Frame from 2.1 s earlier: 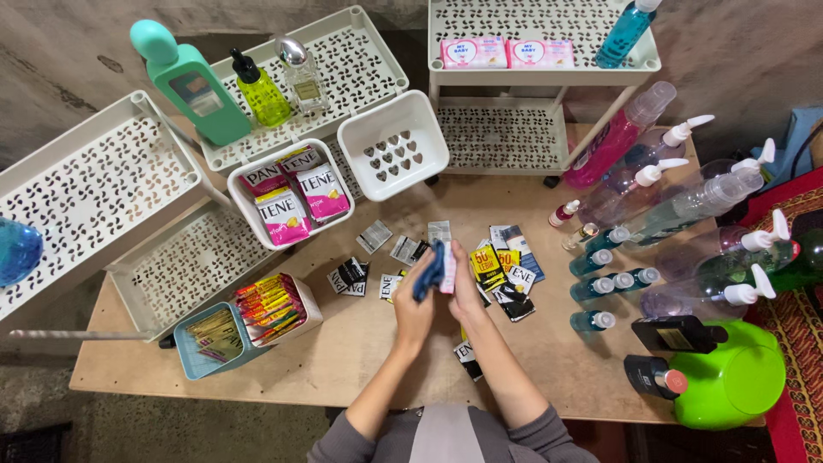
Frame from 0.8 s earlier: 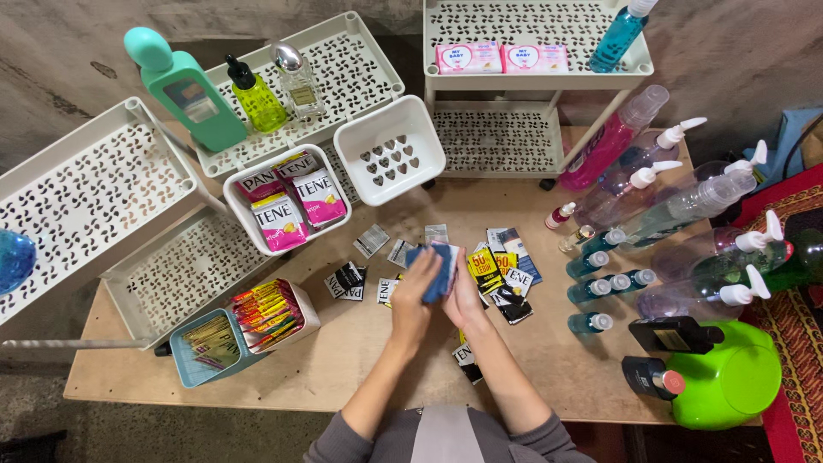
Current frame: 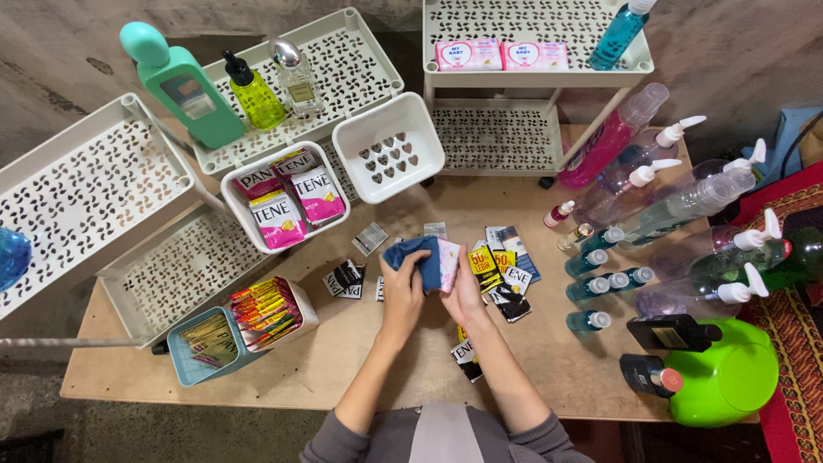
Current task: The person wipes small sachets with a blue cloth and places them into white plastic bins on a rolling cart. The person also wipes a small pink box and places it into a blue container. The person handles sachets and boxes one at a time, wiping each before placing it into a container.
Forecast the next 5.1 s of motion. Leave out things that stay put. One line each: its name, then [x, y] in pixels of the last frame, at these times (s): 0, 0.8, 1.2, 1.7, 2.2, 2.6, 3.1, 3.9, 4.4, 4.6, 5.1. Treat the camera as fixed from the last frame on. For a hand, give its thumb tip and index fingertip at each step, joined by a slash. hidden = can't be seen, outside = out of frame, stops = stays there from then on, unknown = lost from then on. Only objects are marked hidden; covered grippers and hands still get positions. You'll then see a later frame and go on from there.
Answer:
blue cloth: [415, 258] [419, 255] [419, 254] [433, 259] [412, 241] [430, 256] [406, 256] [437, 272] [428, 255] [439, 263] [453, 281]
small pink soap box: [447, 264] [446, 260] [447, 261] [449, 262] [439, 247] [436, 252] [432, 258] [424, 251] [451, 255] [450, 256] [441, 264]
left hand: [419, 266]/[423, 247] [435, 276]/[432, 248] [431, 268]/[430, 249] [433, 267]/[421, 239] [414, 249]/[405, 236] [422, 257]/[422, 244] [409, 254]/[405, 245] [422, 268]/[431, 256] [429, 257]/[425, 239] [440, 267]/[435, 250] [446, 279]/[445, 261]
right hand: [466, 246]/[438, 241] [466, 252]/[440, 247] [462, 249]/[437, 243] [456, 253]/[444, 248] [439, 264]/[445, 250] [441, 270]/[444, 254] [431, 271]/[436, 254] [433, 270]/[445, 266] [448, 267]/[452, 249] [463, 257]/[452, 235] [463, 253]/[451, 232]

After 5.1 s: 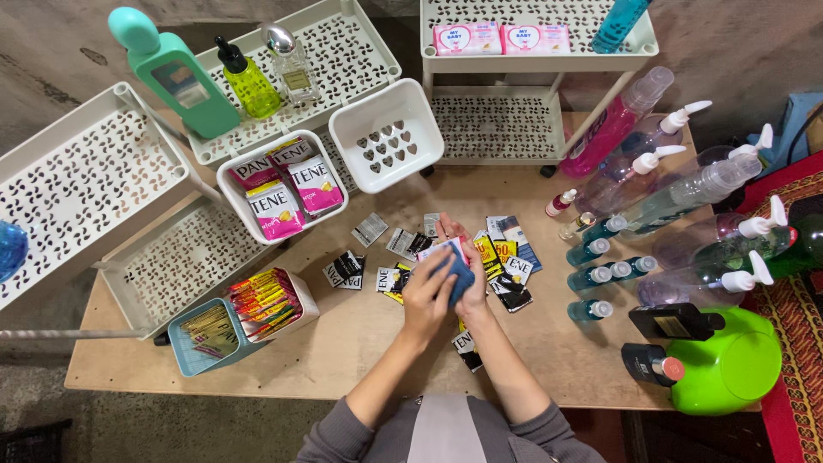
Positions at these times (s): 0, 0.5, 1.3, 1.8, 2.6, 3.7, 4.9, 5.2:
blue cloth: [454, 271] [435, 261] [429, 249] [440, 262] [407, 251] [409, 260] [433, 268] [428, 261]
left hand: [447, 269]/[446, 251] [436, 262]/[437, 243] [428, 244]/[425, 235] [439, 263]/[438, 248] [412, 255]/[411, 243] [418, 260]/[419, 254] [435, 270]/[430, 261] [428, 264]/[425, 259]
right hand: [465, 243]/[453, 222] [456, 248]/[441, 222] [463, 251]/[444, 240] [450, 274]/[442, 235] [433, 272]/[433, 243] [438, 269]/[448, 261] [461, 251]/[436, 244] [458, 254]/[434, 247]

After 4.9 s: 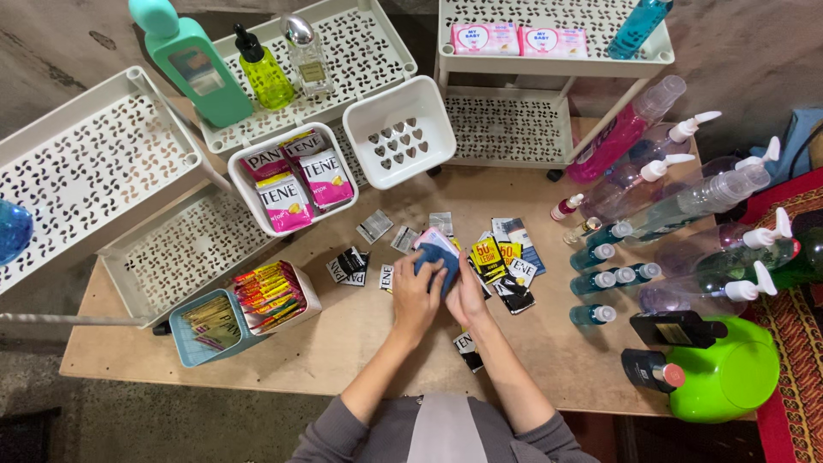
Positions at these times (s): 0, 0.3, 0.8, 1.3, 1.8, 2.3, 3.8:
blue cloth: [438, 266] [433, 259] [407, 253] [430, 261] [422, 255] [420, 253] [445, 261]
small pink soap box: [436, 246] [434, 245] [442, 259] [450, 267] [447, 261] [451, 251] [456, 259]
left hand: [440, 268]/[435, 259] [434, 262]/[430, 257] [412, 251]/[410, 242] [437, 267]/[438, 257] [433, 268]/[436, 258] [420, 249]/[418, 235] [439, 273]/[448, 256]
right hand: [465, 251]/[440, 243] [462, 254]/[438, 246] [435, 274]/[453, 243] [448, 276]/[447, 242] [445, 277]/[443, 243] [448, 262]/[453, 243] [473, 247]/[454, 232]

